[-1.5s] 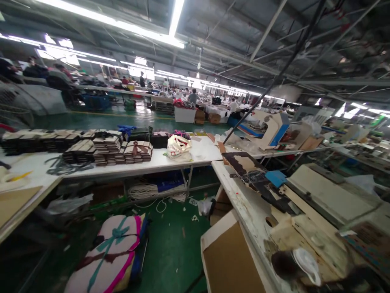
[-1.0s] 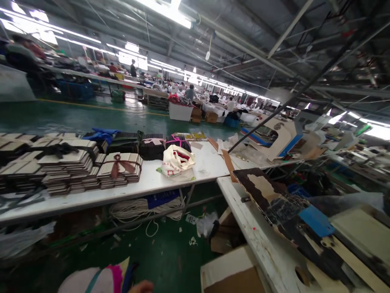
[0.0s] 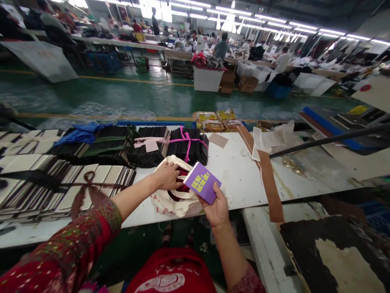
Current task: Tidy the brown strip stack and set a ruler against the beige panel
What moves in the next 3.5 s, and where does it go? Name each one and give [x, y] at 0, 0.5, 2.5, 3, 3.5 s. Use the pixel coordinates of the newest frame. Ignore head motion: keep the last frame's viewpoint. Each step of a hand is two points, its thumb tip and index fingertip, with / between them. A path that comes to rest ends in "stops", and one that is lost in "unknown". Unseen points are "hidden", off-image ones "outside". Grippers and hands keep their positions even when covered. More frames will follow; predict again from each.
purple book: [202, 182] [194, 164] [165, 177] hidden hidden
cream cloth tote bag: [175, 189] [174, 204] [169, 206] [173, 204] [174, 195]
left hand: [183, 182]/[177, 176] [171, 197]/[174, 195] unknown
right hand: [214, 182]/[210, 179] [203, 163]/[200, 160] [172, 179]/[165, 176] [175, 176]/[171, 174] unknown

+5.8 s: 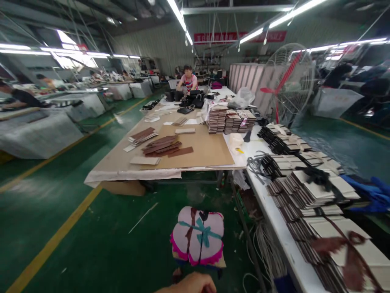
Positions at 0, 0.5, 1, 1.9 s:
left hand: outside [142, 212]/[146, 214] unknown

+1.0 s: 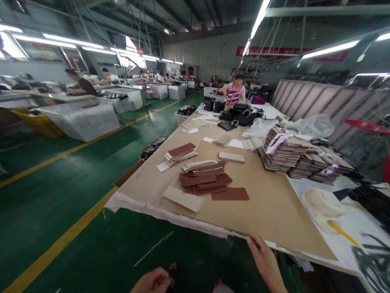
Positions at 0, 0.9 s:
right hand: [250, 240]/[248, 236] [245, 206]/[251, 205]

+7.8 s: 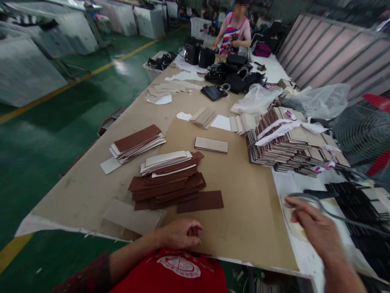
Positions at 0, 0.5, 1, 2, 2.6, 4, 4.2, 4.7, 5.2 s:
large stack of brown strips: [168, 179] [168, 179] [168, 177] [171, 176] [170, 174] [156, 168] [146, 172] [139, 175] [129, 178]
single brown strip: [200, 201] [199, 201] [194, 204] [185, 201] hidden hidden hidden hidden hidden
grey ruler-like strap: [332, 214] [240, 206] [239, 206] [224, 205] [219, 202] [177, 195] [191, 189] [179, 195] [204, 184]
left hand: [197, 243]/[203, 231] [165, 206]/[167, 187] [166, 201]/[170, 181] [166, 198]/[170, 179] [165, 197]/[170, 179] [161, 152]/[161, 151] [149, 153]/[150, 152] [151, 155]/[145, 148] [205, 177]/[213, 179]
right hand: [286, 210]/[276, 201] [217, 201]/[221, 197] [215, 202]/[217, 199] [201, 189]/[202, 191] [196, 184]/[198, 191] [167, 163]/[167, 172] [157, 163]/[157, 172] [166, 174]/[169, 176] [211, 162]/[209, 154]

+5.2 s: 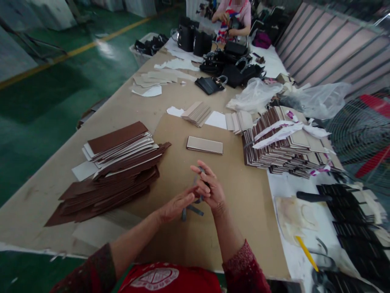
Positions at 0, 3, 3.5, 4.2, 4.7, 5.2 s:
grey ruler-like strap: [194, 203] [230, 154] [236, 142] [245, 145] stops
right hand: [203, 175]/[200, 163] [232, 128]/[231, 130] [228, 113]/[227, 115] [232, 134]/[234, 129] [231, 160]/[230, 156] [231, 160]/[230, 156]

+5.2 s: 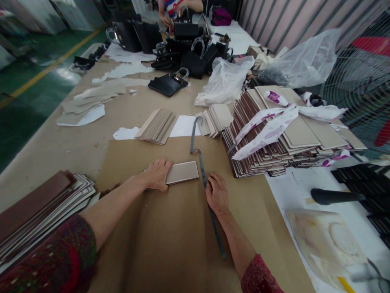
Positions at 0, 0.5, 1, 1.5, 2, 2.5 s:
thin stack of beige panels: [173, 173] [168, 178] [167, 178] [165, 183] [164, 187] [168, 201]
left hand: [165, 186]/[171, 167] [160, 191]/[167, 171] [160, 191]/[167, 169] [158, 196]/[165, 171] [155, 198]/[161, 175] [137, 204]/[124, 190]
right hand: [209, 184]/[208, 178] [198, 181]/[198, 171] [189, 177]/[193, 167] [185, 182]/[189, 172] [181, 186]/[185, 177] [189, 202]/[190, 194]

